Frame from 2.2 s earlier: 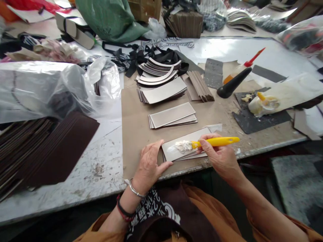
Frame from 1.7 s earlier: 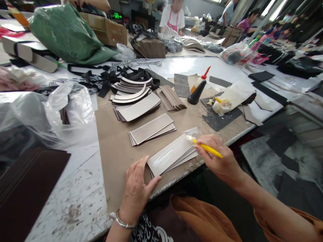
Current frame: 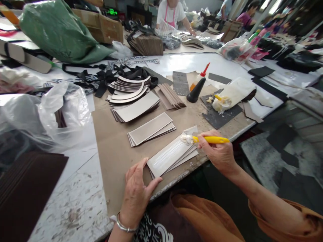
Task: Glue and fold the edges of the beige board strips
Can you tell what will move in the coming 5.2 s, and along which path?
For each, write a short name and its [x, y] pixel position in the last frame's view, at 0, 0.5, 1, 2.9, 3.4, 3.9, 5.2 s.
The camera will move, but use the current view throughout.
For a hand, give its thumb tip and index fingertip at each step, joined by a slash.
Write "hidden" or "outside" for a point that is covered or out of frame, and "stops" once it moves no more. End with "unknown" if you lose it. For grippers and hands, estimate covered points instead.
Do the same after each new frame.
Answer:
yellow-handled glue brush: [204, 140] [200, 163] [187, 183] [183, 106] [184, 106] [201, 110] [213, 139]
taupe insert strip: hidden hidden hidden hidden hidden [190, 94] [204, 135]
right hand: [200, 138]/[199, 141] [195, 156]/[190, 156] [177, 185]/[171, 184] [187, 104]/[184, 106] [190, 103]/[187, 106] [203, 103]/[201, 107] [205, 146]/[204, 132]

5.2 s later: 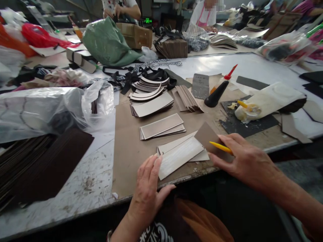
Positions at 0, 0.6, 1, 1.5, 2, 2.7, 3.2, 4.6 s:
yellow-handled glue brush: [221, 147] [223, 144] [192, 149] [183, 152] [182, 153] [181, 152] [208, 144] [203, 143]
beige board strip: [179, 156] [181, 150] [167, 155] [165, 158] [167, 155] [169, 154] [180, 150] [177, 151]
taupe insert strip: [212, 142] [212, 142] [182, 149] [174, 151] [172, 150] [173, 150] [182, 148] [182, 148]
left hand: [171, 181]/[164, 159] [164, 159]/[163, 141] [163, 160]/[160, 141] [163, 161]/[160, 143] [165, 160]/[166, 151] stops
right hand: [211, 153]/[213, 138] [218, 150]/[214, 134] [194, 153]/[185, 142] [186, 155]/[177, 146] [184, 154]/[176, 145] [183, 155]/[175, 145] [207, 145]/[201, 138] [203, 148]/[199, 139]

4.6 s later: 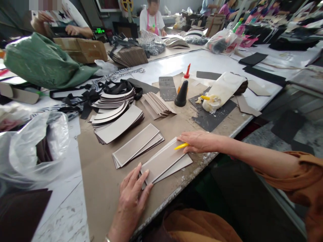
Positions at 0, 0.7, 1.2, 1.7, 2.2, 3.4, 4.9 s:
yellow-handled glue brush: [183, 146] [181, 145] [189, 137] [188, 137] [184, 127] [127, 141] [122, 146]
beige board strip: [164, 160] [162, 157] [166, 157] [163, 157] [160, 153] [113, 185] [119, 178]
taupe insert strip: [164, 160] [163, 157] [168, 156] [165, 157] [160, 153] [113, 185] [119, 178]
left hand: [147, 184]/[148, 172] [174, 182]/[166, 159] stops
right hand: [183, 152]/[178, 143] [184, 151]/[177, 141] [184, 145]/[192, 152] [180, 146]/[191, 151] [169, 140]/[182, 144] [108, 155]/[126, 156] [98, 161]/[126, 157]

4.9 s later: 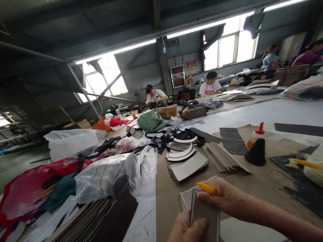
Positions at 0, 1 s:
yellow-handled glue brush: [208, 189] [244, 188]
beige board strip: [205, 218] [210, 208]
taupe insert strip: [205, 218] [210, 208]
left hand: [205, 216]/[209, 216] [188, 212]/[186, 205]
right hand: [194, 193]/[209, 201] [228, 198]/[242, 203]

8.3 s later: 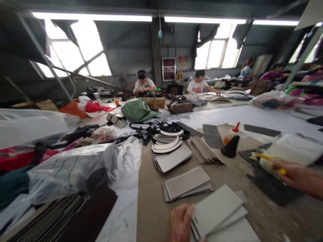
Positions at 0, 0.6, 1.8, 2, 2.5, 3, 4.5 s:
yellow-handled glue brush: [277, 166] [281, 208] [265, 208] [247, 211] [240, 231] [222, 223] [251, 217]
left hand: [195, 229]/[193, 205] [198, 235]/[189, 204] [197, 236]/[189, 208] stops
right hand: [267, 166]/[273, 170] [266, 198]/[263, 199] [252, 199]/[252, 202] [241, 212]/[235, 208] [234, 228]/[226, 221] [217, 217]/[217, 220] [239, 210]/[240, 214]

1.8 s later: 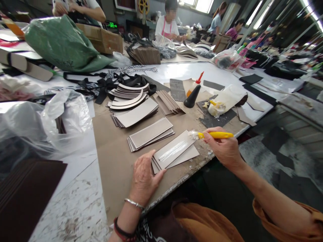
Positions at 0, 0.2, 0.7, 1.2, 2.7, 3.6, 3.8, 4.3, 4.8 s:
yellow-handled glue brush: [212, 135] [200, 140] [193, 154] [182, 153] [202, 143] [215, 131] [215, 112] [183, 110] [201, 103]
right hand: [205, 132]/[204, 134] [195, 142]/[191, 141] [189, 154]/[184, 151] [178, 150]/[178, 152] [195, 141]/[195, 144] [208, 128]/[206, 133] [207, 108]/[203, 115] [185, 109]/[184, 111] [197, 104]/[198, 108]

